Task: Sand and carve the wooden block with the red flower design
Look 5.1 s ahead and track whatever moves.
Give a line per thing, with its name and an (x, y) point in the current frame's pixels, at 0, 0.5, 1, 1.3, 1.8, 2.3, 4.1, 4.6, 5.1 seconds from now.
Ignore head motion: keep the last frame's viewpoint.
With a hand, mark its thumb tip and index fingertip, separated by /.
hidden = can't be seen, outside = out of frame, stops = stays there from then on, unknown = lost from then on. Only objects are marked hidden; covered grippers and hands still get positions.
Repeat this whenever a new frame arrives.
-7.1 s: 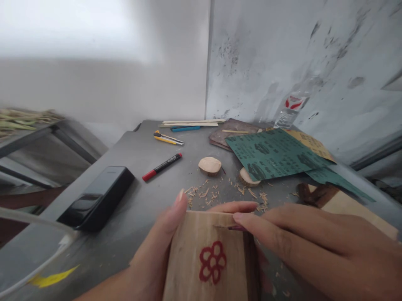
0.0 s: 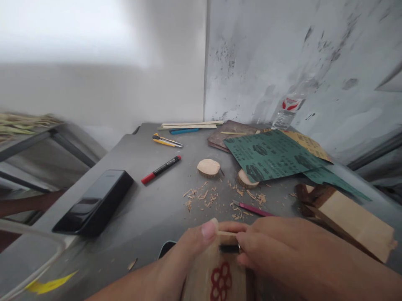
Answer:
wooden block with red flower: (219, 278) (222, 283) (220, 279) (223, 285) (219, 277) (217, 261) (196, 224) (211, 220) (204, 236)
wooden-handled carving chisel: hidden hidden hidden hidden (293, 221) hidden (239, 256) hidden hidden
left hand: (220, 217)/(255, 239) (221, 218)/(257, 239) (209, 214)/(258, 236) (217, 216)/(267, 252) (199, 203)/(261, 234) (201, 193)/(265, 232) (178, 221)/(204, 171) (222, 228)/(216, 188) (196, 188)/(228, 204)

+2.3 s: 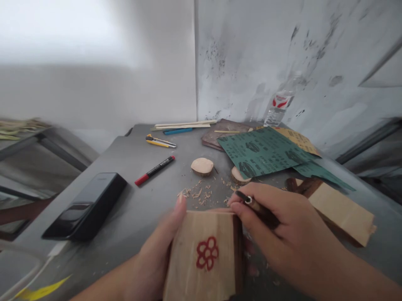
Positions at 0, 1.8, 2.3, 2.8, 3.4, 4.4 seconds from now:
wooden block with red flower: (205, 253) (184, 220) (203, 216) (191, 230) (187, 240) (190, 240)
wooden-handled carving chisel: (265, 214) (228, 247) hidden hidden (275, 266) (275, 266)
green sandpaper sheet with maroon grit: (264, 151) (264, 151) (264, 151) (264, 151) (265, 146) (256, 179)
left hand: (190, 190)/(252, 224) (163, 216)/(194, 169) (213, 223)/(208, 185) (182, 185)/(216, 199) (176, 186)/(226, 205) (178, 186)/(226, 198)
right hand: (236, 203)/(247, 222) (229, 246)/(240, 258) unknown

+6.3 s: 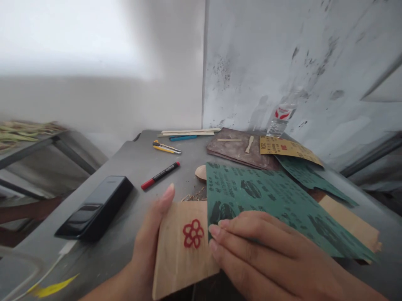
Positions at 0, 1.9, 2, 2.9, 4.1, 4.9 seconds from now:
wooden block with red flower: (190, 241) (205, 244) (205, 244) (208, 248) (211, 250) (211, 254)
left hand: (194, 192)/(234, 215) (193, 202)/(232, 223) (195, 202)/(235, 224) (202, 205)/(234, 238) (213, 199)/(239, 208) (206, 205)/(241, 225)

